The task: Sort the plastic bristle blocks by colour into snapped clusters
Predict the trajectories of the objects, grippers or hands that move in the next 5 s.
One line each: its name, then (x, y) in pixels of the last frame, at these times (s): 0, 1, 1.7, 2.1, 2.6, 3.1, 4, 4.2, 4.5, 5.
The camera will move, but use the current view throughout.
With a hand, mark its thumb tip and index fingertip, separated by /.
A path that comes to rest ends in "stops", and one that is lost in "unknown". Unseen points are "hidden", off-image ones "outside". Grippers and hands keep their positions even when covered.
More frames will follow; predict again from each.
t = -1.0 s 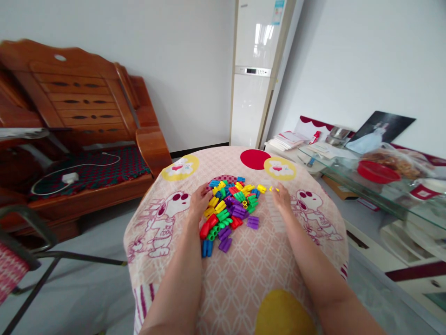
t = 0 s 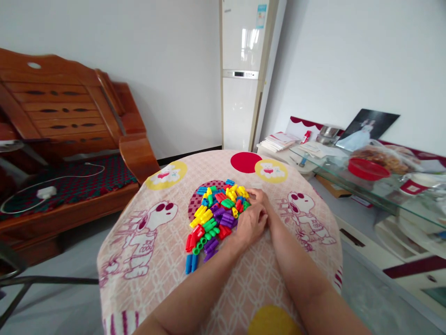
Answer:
yellow plastic block: (245, 194) (270, 187) (290, 190) stops
yellow plastic block: (240, 191) (253, 196) stops
yellow plastic block: hidden hidden hidden (237, 198) (236, 198) (282, 187) (288, 192) stops
left hand: (264, 216)/(265, 216) (257, 221)/(260, 222) (258, 221)/(260, 222) (257, 222)/(259, 215) (257, 223)/(258, 216) (258, 222)/(259, 221) (227, 187)/(230, 183) (202, 192)/(202, 188) (204, 195)/(205, 191) (191, 189)/(191, 185)
right hand: (248, 199)/(244, 192) (274, 188)/(270, 183) (256, 186)/(250, 181) (244, 197)/(237, 195) (242, 198)/(235, 196) (286, 186)/(285, 187) (241, 191)/(235, 190) (230, 201)/(224, 198) (256, 187)/(250, 185) (265, 188)/(262, 181)

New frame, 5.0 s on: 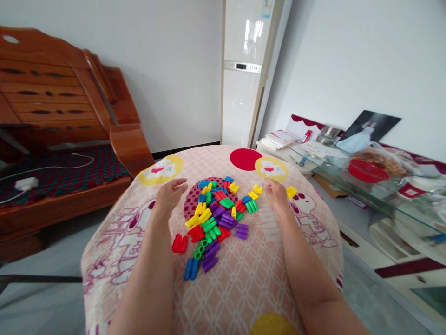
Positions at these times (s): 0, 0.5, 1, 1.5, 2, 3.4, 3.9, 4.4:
yellow plastic block: (257, 189) (259, 189) (261, 192) (277, 193) (275, 194) (286, 195) stops
yellow plastic block: (233, 188) (233, 188) (233, 188) (233, 188) (233, 188) (233, 188) (238, 187) (285, 191)
left hand: (188, 186)/(188, 182) (202, 192)/(203, 187) stops
right hand: (266, 187)/(262, 180) (259, 194)/(259, 186) (266, 192)/(260, 192) (286, 189)/(281, 190) (278, 194)/(278, 192) (248, 188)/(248, 190) (244, 186)/(241, 187) (286, 192)/(287, 193)

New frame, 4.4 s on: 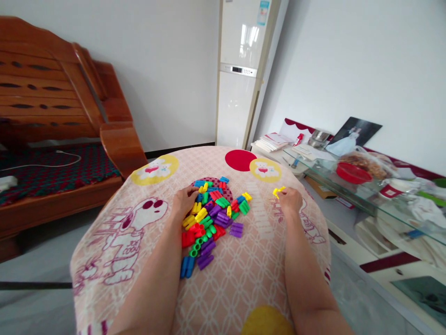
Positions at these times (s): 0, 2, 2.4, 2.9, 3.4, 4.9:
yellow plastic block: (201, 215) (290, 198) (291, 197) (293, 195) hidden (289, 196)
right hand: (279, 193)/(280, 194) (294, 196)/(290, 194) (297, 199)/(293, 195) (290, 198)/(292, 193) unknown

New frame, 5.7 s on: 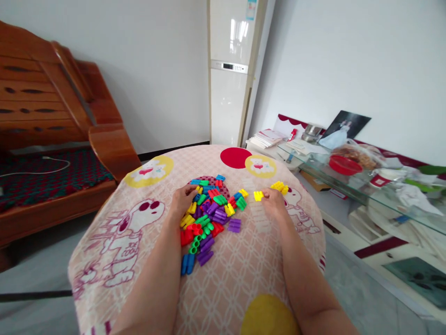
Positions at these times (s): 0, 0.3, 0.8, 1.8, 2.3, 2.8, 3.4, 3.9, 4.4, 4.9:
yellow plastic block: (259, 195) (277, 193) (279, 194) (279, 194) (279, 194) hidden hidden hidden hidden hidden
yellow plastic block: hidden (196, 197) (196, 197) (196, 182) (229, 197) (269, 181) (284, 192) hidden hidden hidden
yellow plastic block: (192, 207) (192, 207) (192, 207) (192, 207) (192, 207) (192, 207) (192, 207) (193, 209) (229, 198) (240, 196)
left hand: (198, 191)/(199, 187) (198, 191)/(200, 188) (197, 191)/(199, 188) (197, 183)/(195, 178) (229, 197)/(232, 193) (209, 189)/(211, 182) (184, 199)/(188, 200) (197, 211)/(191, 207) (229, 201)/(229, 195) (231, 198)/(230, 192)
right hand: (264, 198)/(259, 196) (281, 195)/(277, 193) (280, 196)/(282, 202) (268, 189)/(265, 188) (234, 198)/(231, 198) (273, 185)/(272, 183) (287, 195)/(287, 194) (262, 191)/(260, 193) (235, 200)/(234, 201) (245, 198)/(242, 197)

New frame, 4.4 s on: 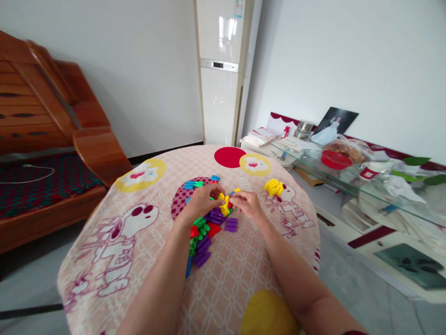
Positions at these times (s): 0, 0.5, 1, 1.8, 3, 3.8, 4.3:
yellow plastic block: (224, 198) (235, 195) (269, 187) (265, 186) stops
yellow plastic block: (224, 209) (224, 209) (224, 209) (224, 209) (233, 206) (268, 174) (269, 182)
left hand: (224, 202)/(224, 195) (226, 198)/(225, 192) (191, 194)/(189, 191) (191, 196)/(191, 195) (195, 204)/(198, 196) stops
right hand: (230, 200)/(229, 201) (240, 197)/(238, 196) (270, 188)/(267, 187) (267, 187)/(267, 185) (237, 209)/(233, 207) (271, 174)/(266, 173) (268, 177)/(264, 178)

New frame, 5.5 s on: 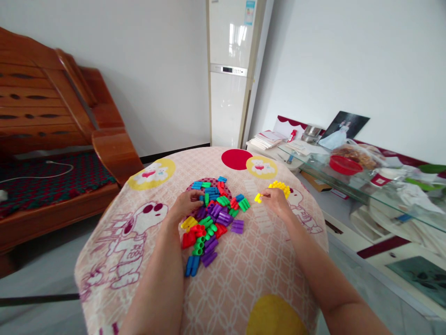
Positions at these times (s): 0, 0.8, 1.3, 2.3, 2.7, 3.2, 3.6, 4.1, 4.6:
yellow plastic block: (259, 198) (273, 184) hidden hidden hidden hidden hidden hidden hidden
yellow plastic block: (189, 224) (189, 224) (189, 224) (207, 210) (215, 204) (273, 204) (278, 197) stops
left hand: (204, 203)/(205, 197) (205, 203)/(205, 196) (202, 204)/(205, 197) (188, 198)/(191, 196) stops
right hand: (262, 197)/(259, 198) (275, 181)/(269, 182) (251, 192)/(246, 192) (187, 222)/(186, 223) (211, 211)/(207, 201) (273, 201)/(274, 200) (282, 194)/(282, 196) (283, 196)/(288, 197) (286, 194)/(287, 195)

